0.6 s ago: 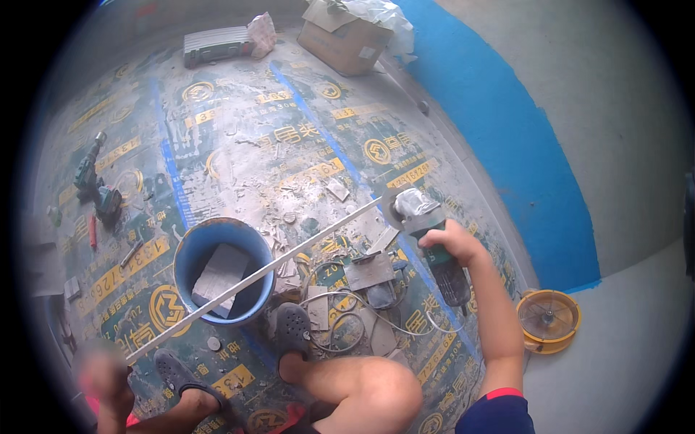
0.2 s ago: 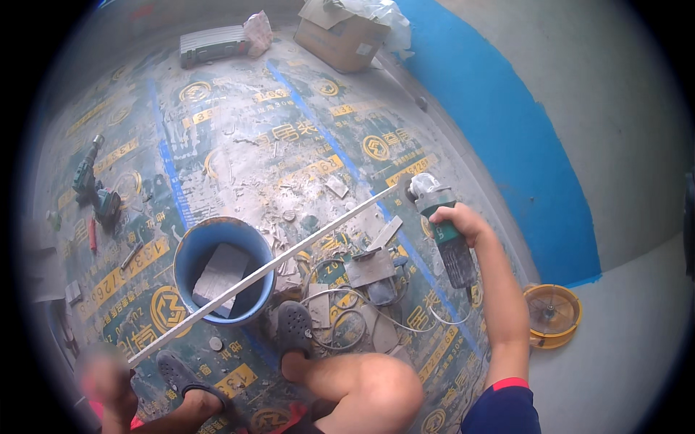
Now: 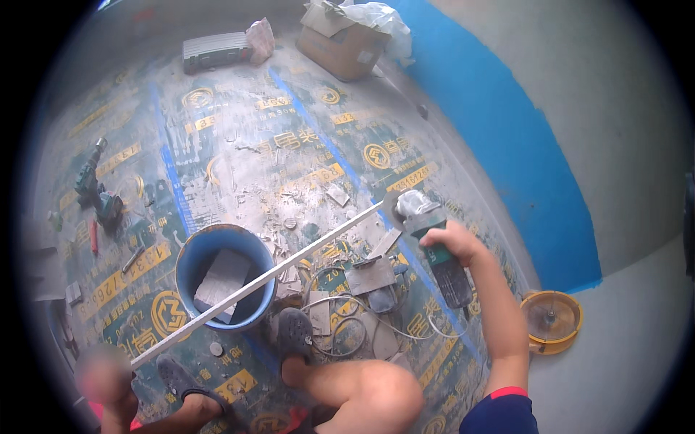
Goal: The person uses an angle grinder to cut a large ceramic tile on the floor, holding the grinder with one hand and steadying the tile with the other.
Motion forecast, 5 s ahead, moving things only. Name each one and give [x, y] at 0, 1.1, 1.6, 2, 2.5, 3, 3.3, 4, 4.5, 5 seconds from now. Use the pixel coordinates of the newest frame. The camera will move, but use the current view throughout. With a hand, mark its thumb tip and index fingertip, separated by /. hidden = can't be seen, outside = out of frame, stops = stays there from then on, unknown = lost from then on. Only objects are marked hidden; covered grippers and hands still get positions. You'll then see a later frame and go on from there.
green and black angle grinder: [433, 245] [402, 266] [391, 274] [417, 259] [355, 301] [360, 300] [329, 319] [385, 276] [430, 238] [440, 267]
long gray ceramic tile: [256, 282] [247, 287] [243, 291] [237, 296] [231, 298] [223, 305] [218, 308] [231, 292] [240, 285] [224, 273]
left hand: [123, 379]/[120, 371] [123, 378]/[118, 372] [125, 373]/[117, 377] [129, 373]/[120, 379] [129, 373]/[120, 378] [130, 373]/[120, 378] [131, 370]/[122, 376] [129, 369]/[122, 373] [120, 369]/[118, 361] [117, 353]/[108, 350]
right hand: [425, 240]/[422, 237] [397, 275]/[394, 267] [385, 287]/[383, 275] [408, 255]/[405, 253] [346, 325]/[341, 299] [353, 323]/[348, 298] [326, 345]/[316, 311] [375, 281]/[373, 268] [419, 227]/[418, 228] [443, 251]/[431, 252]

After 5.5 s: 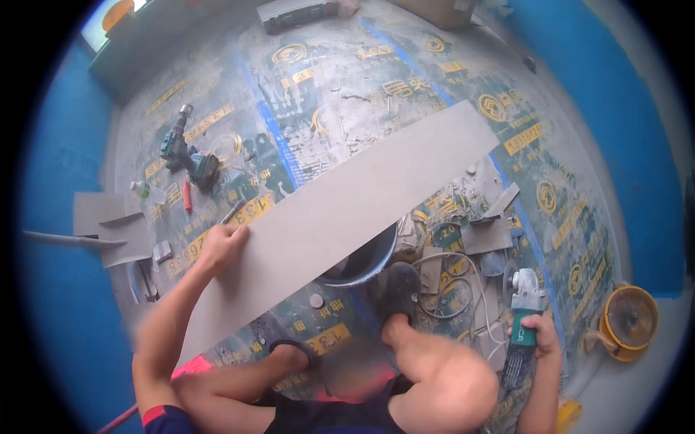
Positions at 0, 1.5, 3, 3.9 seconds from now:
green and black angle grinder: [523, 329] [541, 385] [493, 347] [495, 355]
long gray ceramic tile: [326, 221] [342, 188] stops
left hand: [243, 230]/[238, 248] [464, 415]/[516, 393] [252, 323]/[249, 319] [381, 325]/[384, 315]
right hand: [526, 322]/[517, 312] [547, 369]/[537, 351] [483, 355]/[493, 347] [466, 362]/[481, 349]

